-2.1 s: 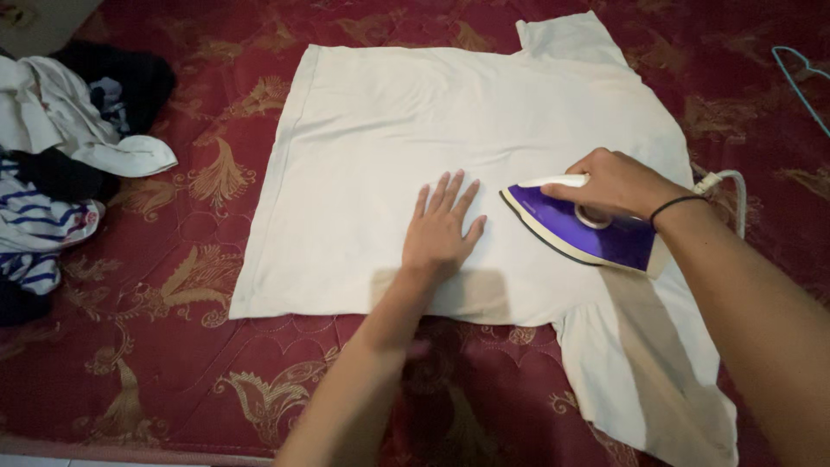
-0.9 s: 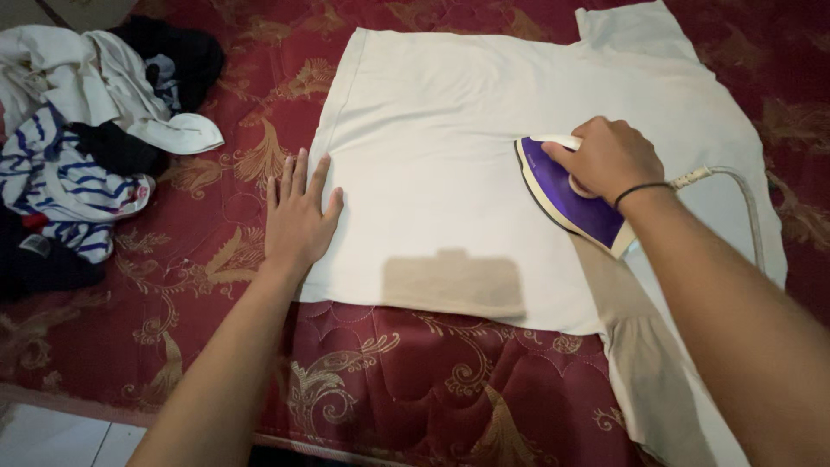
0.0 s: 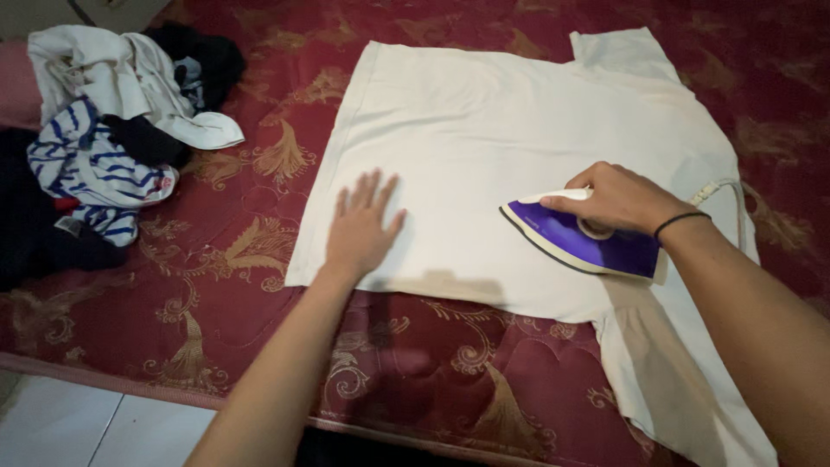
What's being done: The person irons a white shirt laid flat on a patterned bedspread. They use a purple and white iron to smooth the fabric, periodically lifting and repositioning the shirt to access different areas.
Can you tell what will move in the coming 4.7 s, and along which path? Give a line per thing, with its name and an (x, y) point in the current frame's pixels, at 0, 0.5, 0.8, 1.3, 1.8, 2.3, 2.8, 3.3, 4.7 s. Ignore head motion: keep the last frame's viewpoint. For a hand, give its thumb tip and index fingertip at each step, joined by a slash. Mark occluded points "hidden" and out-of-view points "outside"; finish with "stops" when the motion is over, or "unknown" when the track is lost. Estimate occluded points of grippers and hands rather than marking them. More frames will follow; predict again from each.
purple and white iron: (584, 235) (498, 216) (498, 210) (497, 233) (482, 201) (462, 173) (466, 164) (475, 209) (461, 176)
left hand: (405, 209)/(395, 172) (383, 211)/(369, 172) (383, 214)/(369, 176) (396, 200)/(391, 162) (371, 151)/(359, 118) (357, 121)/(362, 107) (353, 126)/(343, 102) (384, 175)/(383, 145) (356, 182)/(337, 142)
right hand: (544, 208)/(576, 223) (457, 192)/(487, 177) (459, 178)/(493, 182) (457, 218)/(486, 209) (446, 179)/(486, 176) (430, 147)/(470, 149) (431, 131)/(465, 138) (430, 191)/(455, 186) (421, 150)/(452, 151)

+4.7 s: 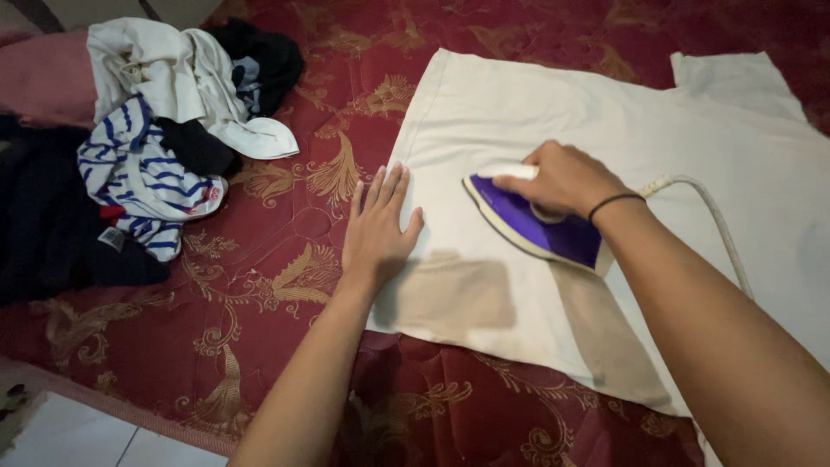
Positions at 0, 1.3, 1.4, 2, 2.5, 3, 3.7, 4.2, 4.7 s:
purple and white iron: (537, 218) (477, 232) (473, 221) (472, 186) (481, 224) (465, 192) (517, 227) (539, 264) (481, 283)
left hand: (418, 212)/(401, 168) (402, 207)/(395, 170) (403, 209)/(400, 172) (403, 206)/(396, 172) (407, 213)/(395, 174) (404, 211)/(392, 173) (392, 223)/(389, 184) (386, 226)/(386, 187) (383, 227)/(393, 191)
right hand: (496, 187)/(527, 188) (439, 201)/(474, 195) (436, 194)/(473, 188) (436, 153)/(469, 133) (441, 198)/(460, 184) (434, 162)/(456, 154) (476, 205)/(500, 190) (490, 244)/(508, 233) (436, 273)/(459, 245)

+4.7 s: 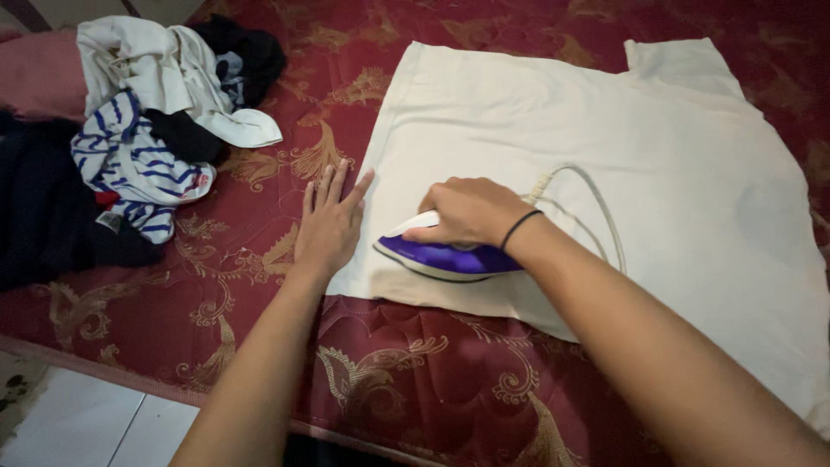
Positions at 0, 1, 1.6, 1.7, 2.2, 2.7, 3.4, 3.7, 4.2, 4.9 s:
purple and white iron: (451, 250) (613, 272) (589, 243) (585, 224) (592, 199) (621, 256) (594, 211) (592, 198) (661, 213) (744, 272)
left hand: (360, 205)/(368, 170) (412, 201)/(421, 168) (508, 231)/(498, 185) (511, 231)/(502, 184) (515, 230)/(508, 185) (524, 212)/(530, 177) (536, 221)/(528, 179) (534, 219)/(528, 177) (531, 220)/(525, 177) (428, 209)/(414, 168)
right hand: (407, 242)/(431, 217) (570, 256)/(578, 239) (554, 216)/(592, 210) (554, 196)/(588, 190) (559, 165)/(586, 173) (573, 233)/(590, 218) (563, 173)/(597, 172) (563, 158)/(588, 155) (626, 175)/(655, 172) (693, 240)/(722, 229)

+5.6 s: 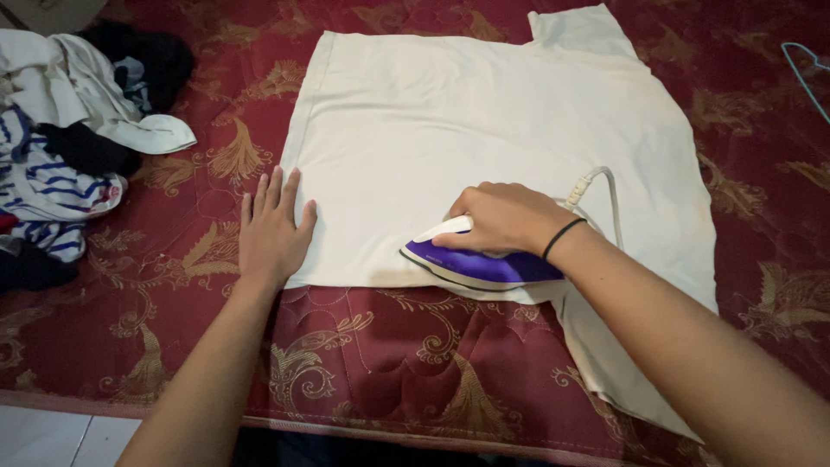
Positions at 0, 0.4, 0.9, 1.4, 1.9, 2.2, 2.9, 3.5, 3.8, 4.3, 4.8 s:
purple and white iron: (480, 258) (560, 257) (623, 258) (594, 240) (570, 181) (580, 207) (599, 231) (580, 192) (573, 175) (608, 219) (611, 241)
left hand: (312, 207)/(290, 169) (305, 204)/(284, 168) (369, 201)/(367, 165) (513, 212)/(504, 172) (513, 212)/(506, 170) (509, 214)/(507, 174) (529, 225)/(535, 204) (515, 182)/(511, 147) stops
right hand: (439, 247)/(457, 226) (512, 244)/(524, 228) (582, 238)/(605, 225) (557, 206)/(588, 204) (543, 139)/(570, 143) (546, 167)/(579, 152) (570, 189)/(592, 192) (559, 150)/(585, 149) (552, 133)/(569, 130) (573, 181)/(586, 181) (576, 203)/(586, 202)

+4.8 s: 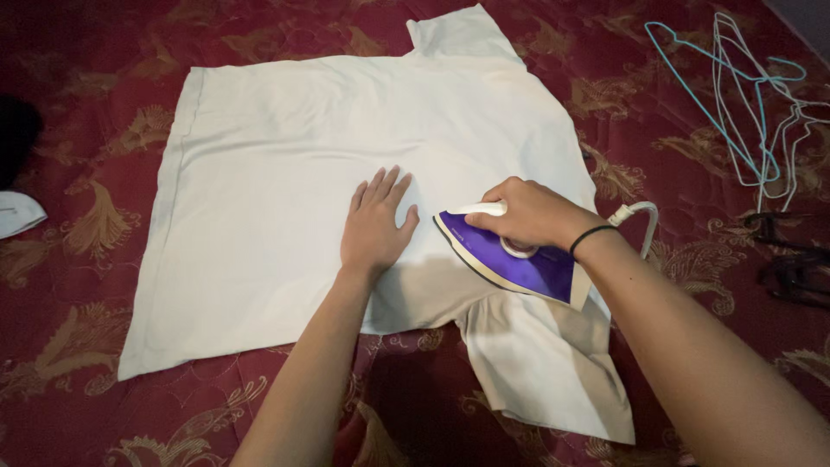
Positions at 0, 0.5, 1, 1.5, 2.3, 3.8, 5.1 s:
purple and white iron: (511, 253) (498, 238) (489, 196) (502, 213) (500, 210) (516, 209) (531, 222)
left hand: (413, 210)/(406, 174) (412, 208)/(405, 174) (413, 207)/(406, 173) (411, 207)/(404, 173) (455, 199)/(452, 165) (459, 211)/(458, 172) (466, 202)/(462, 164)
right hand: (470, 221)/(485, 216) (467, 201)/(492, 197) (464, 161)/(489, 160) (468, 179)/(489, 175) (478, 173)/(501, 169) (494, 170)/(518, 170) (502, 183)/(524, 181)

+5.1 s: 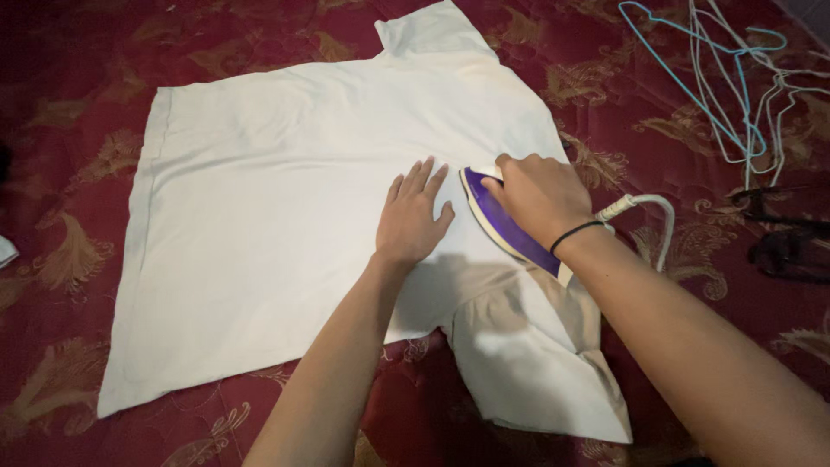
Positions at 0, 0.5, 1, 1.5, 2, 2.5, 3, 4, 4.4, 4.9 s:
purple and white iron: (517, 223) (531, 174) (539, 209) (519, 207) (535, 155) (553, 181) (541, 182) (539, 172) (469, 208) (469, 184)
left hand: (449, 205)/(443, 164) (450, 200)/(447, 160) (446, 199)/(443, 160) (445, 202)/(442, 164) (444, 201)/(442, 164) (441, 199)/(438, 163) (437, 200)/(436, 163) (422, 209)/(415, 166) (399, 219)/(379, 178) (398, 219)/(378, 178)
right hand: (484, 184)/(508, 180) (511, 126)/(531, 128) (507, 157)/(526, 163) (491, 165)/(514, 161) (513, 113)/(537, 110) (521, 135)/(543, 124) (515, 140)/(539, 140) (494, 142)/(508, 130) (426, 193)/(450, 172) (425, 160)/(455, 137)

